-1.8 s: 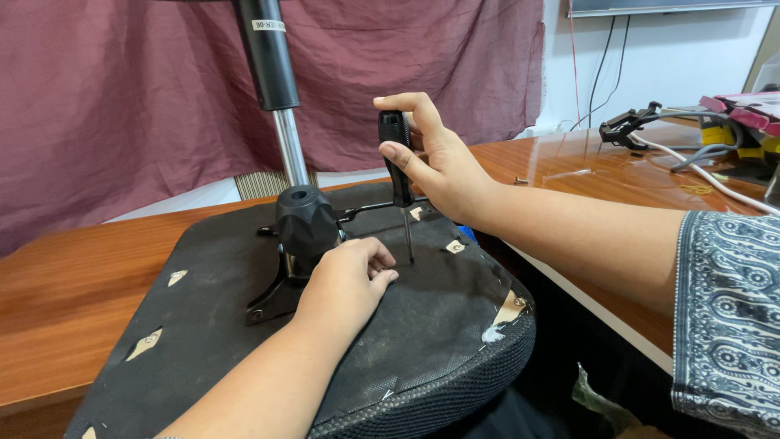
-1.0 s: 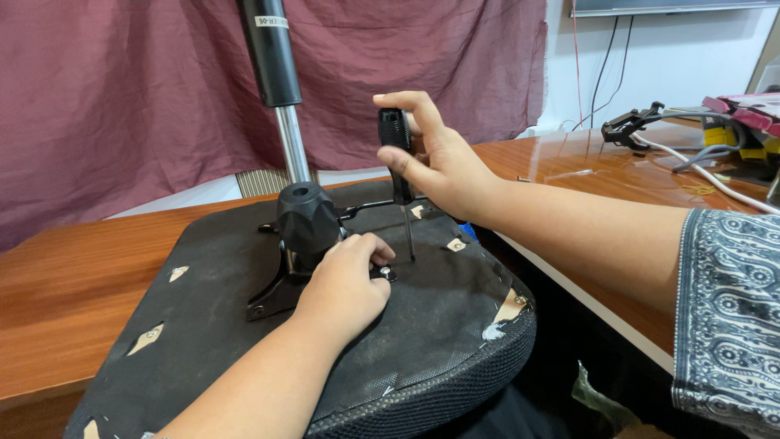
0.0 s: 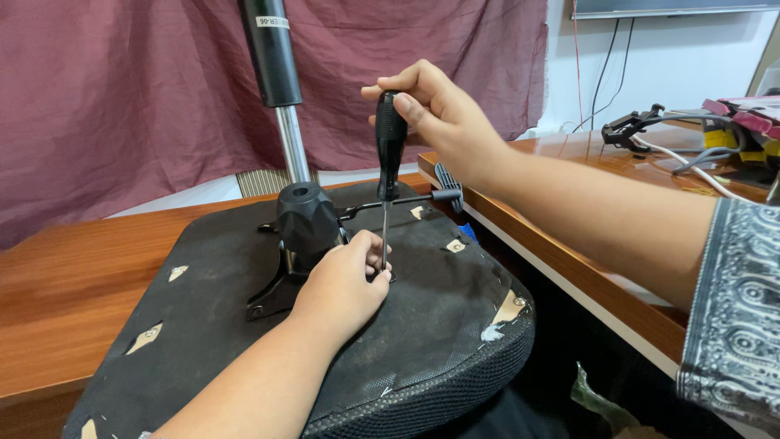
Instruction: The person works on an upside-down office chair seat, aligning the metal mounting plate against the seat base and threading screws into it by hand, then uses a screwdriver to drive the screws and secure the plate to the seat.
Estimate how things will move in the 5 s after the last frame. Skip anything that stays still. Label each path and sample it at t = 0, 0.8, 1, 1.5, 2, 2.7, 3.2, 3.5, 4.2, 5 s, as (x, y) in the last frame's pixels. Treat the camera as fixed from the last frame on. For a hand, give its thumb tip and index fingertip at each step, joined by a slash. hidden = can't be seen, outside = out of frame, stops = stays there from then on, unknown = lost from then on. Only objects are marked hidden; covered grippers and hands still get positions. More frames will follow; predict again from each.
right hand: (395, 101)/(383, 87) (375, 107)/(367, 103) (374, 111)/(376, 102) (381, 111)/(390, 101) (385, 105)/(396, 103) (373, 118)/(387, 105) (392, 98)/(399, 99) (387, 107)/(382, 96) (387, 107)/(378, 98) (378, 114)/(385, 105)

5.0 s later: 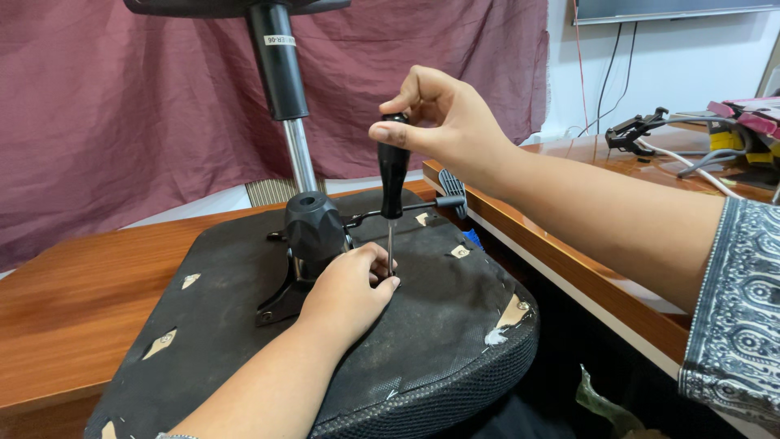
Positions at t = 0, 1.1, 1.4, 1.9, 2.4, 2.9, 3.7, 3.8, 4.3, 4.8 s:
right hand: (381, 126)/(388, 117) (408, 107)/(398, 109) (390, 119)/(390, 115) (399, 112)/(402, 113) (403, 113)/(404, 114) (397, 120)/(401, 115) (408, 108)/(403, 111) (404, 112)/(404, 112) (398, 114)/(403, 114) (400, 113)/(394, 114)

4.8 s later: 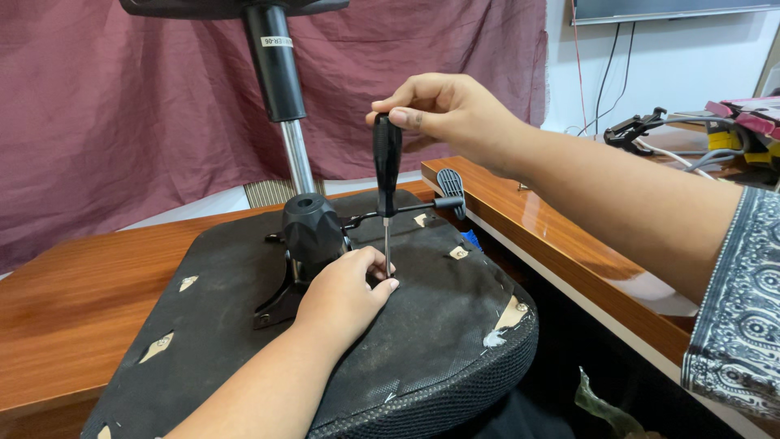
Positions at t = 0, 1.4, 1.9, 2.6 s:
left hand: (396, 286)/(387, 275) (375, 283)/(384, 274) (376, 283)/(384, 275) (391, 284)/(387, 278)

